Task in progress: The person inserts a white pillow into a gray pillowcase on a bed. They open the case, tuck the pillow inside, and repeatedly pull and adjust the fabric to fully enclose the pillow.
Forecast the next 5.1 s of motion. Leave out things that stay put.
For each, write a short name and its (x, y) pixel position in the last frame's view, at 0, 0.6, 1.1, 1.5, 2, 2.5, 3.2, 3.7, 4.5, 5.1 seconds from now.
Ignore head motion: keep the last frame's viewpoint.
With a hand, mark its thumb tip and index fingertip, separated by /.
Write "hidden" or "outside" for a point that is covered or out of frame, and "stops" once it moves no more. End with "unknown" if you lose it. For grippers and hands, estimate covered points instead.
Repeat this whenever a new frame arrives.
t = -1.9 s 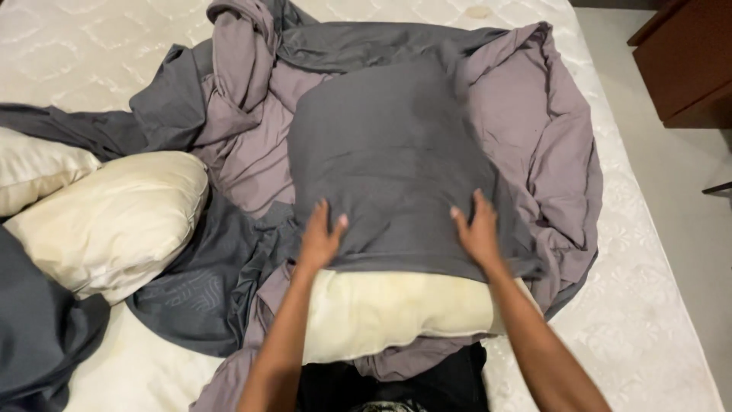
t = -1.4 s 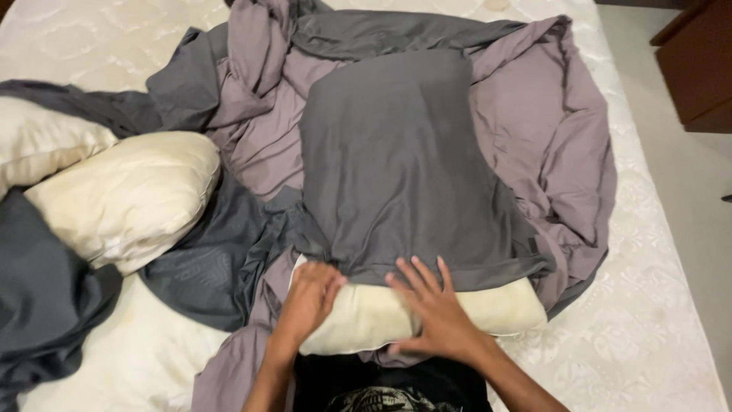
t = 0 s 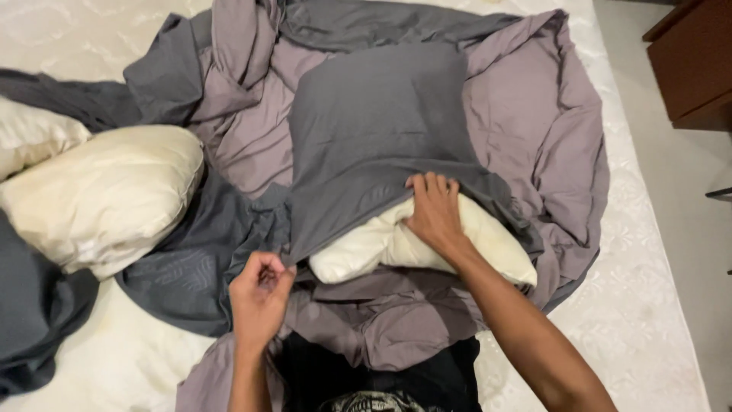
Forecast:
gray pillowcase: (387, 135) (381, 125) (387, 129) (385, 132) (388, 138) (381, 143) (386, 146) (386, 144) (389, 160) (390, 165)
white pillow: (406, 240) (399, 229) (403, 244) (403, 251) (409, 253) (404, 264) (415, 262) (405, 260) (418, 293) (440, 319)
left hand: (292, 270)/(284, 270) (381, 282)/(375, 257) (365, 290)/(363, 267) (355, 288)/(354, 281) (386, 327)/(390, 317) (374, 325)/(363, 307) (435, 328)/(424, 321) (403, 305)/(386, 273) (409, 309)/(410, 302) (383, 297)/(383, 288)
right hand: (404, 218)/(410, 182) (391, 197)/(405, 166) (391, 208)/(404, 177) (392, 207)/(404, 175) (399, 213)/(411, 180) (394, 223)/(408, 190) (405, 222)/(411, 191) (391, 224)/(395, 194) (402, 274)/(398, 238) (449, 347)/(452, 322)

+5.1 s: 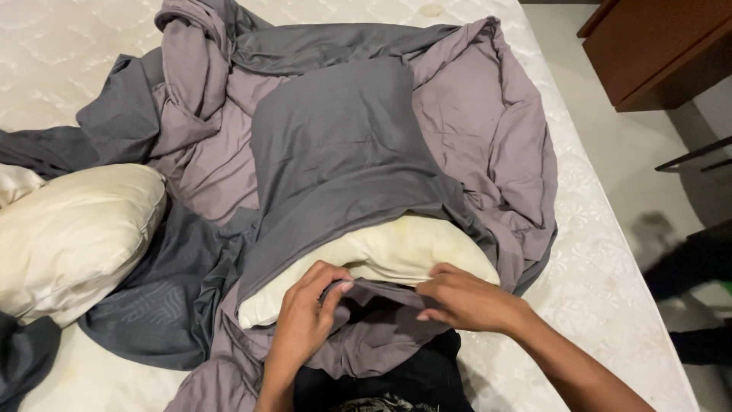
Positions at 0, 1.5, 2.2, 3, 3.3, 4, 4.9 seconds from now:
gray pillowcase: (341, 160) (348, 184) (343, 191) (340, 184) (345, 192) (347, 198) (341, 198)
left hand: (348, 284)/(348, 276) (248, 279)/(249, 276) (263, 295)/(261, 295) (308, 297)/(301, 288) (301, 305)/(297, 299) (334, 326)/(332, 318) (276, 288)/(246, 265)
right hand: (423, 325)/(424, 302) (487, 279)/(489, 273) (447, 265)/(452, 262) (445, 273)/(451, 268) (460, 291)/(465, 290) (505, 229)/(504, 225) (412, 251)/(414, 224)

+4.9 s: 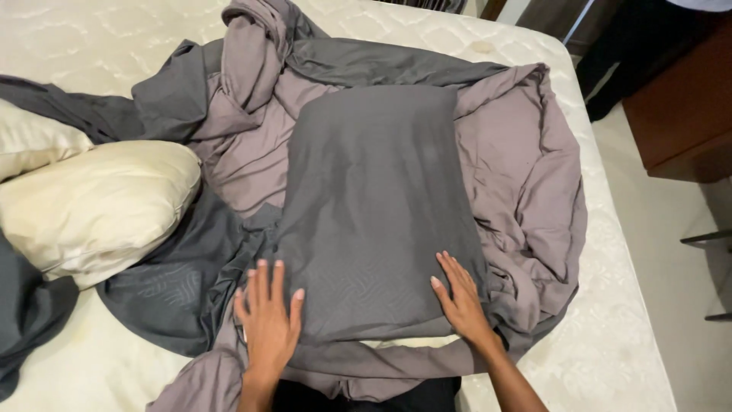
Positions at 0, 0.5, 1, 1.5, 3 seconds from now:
gray pillowcase: (375, 217) (380, 223) (378, 223) (380, 226) (524, 254)
white pillow: (412, 341) (412, 341) (412, 341) (412, 341) outside
left hand: (297, 295)/(273, 266) (353, 329)/(335, 286) (344, 340)/(341, 332) (333, 341)/(326, 335) (474, 253)/(467, 232)
right hand: (435, 284)/(441, 256) (438, 267)/(447, 247) (422, 296)/(428, 296) (452, 287)/(459, 288) (621, 293)/(624, 277)

